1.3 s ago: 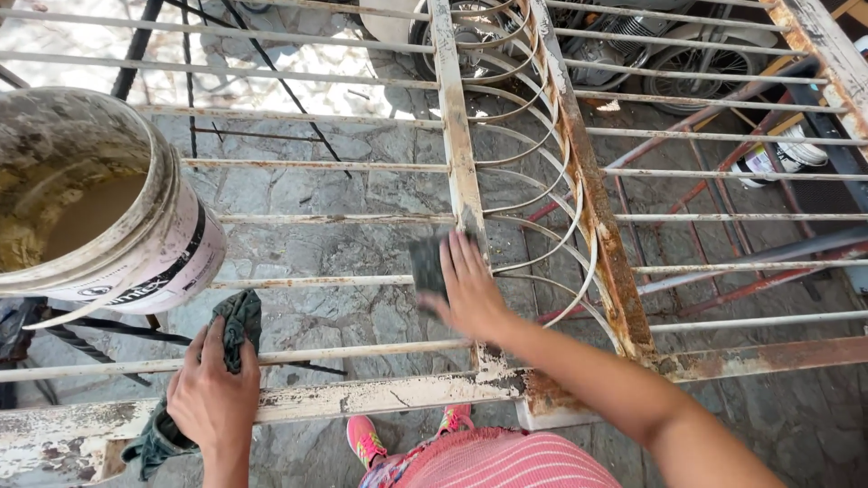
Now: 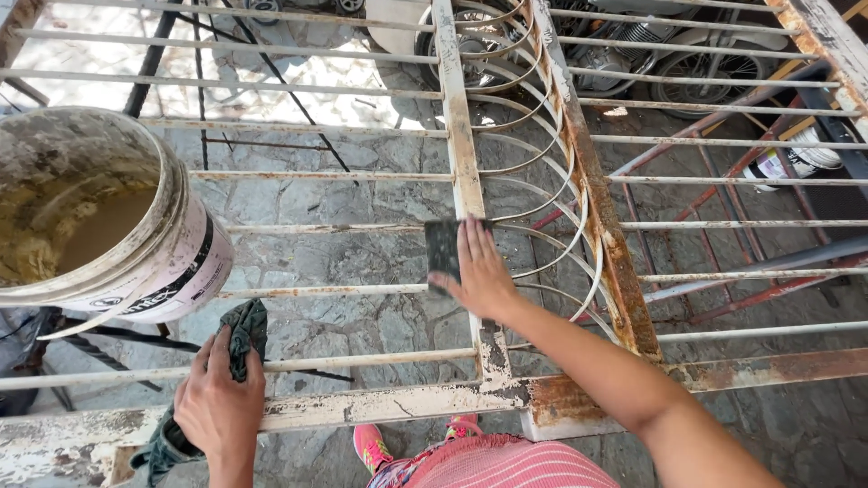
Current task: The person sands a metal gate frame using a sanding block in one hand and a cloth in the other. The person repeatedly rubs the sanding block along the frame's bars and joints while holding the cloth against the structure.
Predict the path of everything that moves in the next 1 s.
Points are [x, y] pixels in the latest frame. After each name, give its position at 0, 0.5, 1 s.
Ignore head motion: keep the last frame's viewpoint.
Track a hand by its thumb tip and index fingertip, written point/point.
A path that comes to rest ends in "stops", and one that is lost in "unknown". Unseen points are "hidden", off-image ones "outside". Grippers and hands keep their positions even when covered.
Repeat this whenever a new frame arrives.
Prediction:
dark sanding block: [453, 252] [457, 284] [462, 298]
right hand: [428, 275]/[463, 221] [436, 320]/[466, 255] [440, 333]/[470, 264]

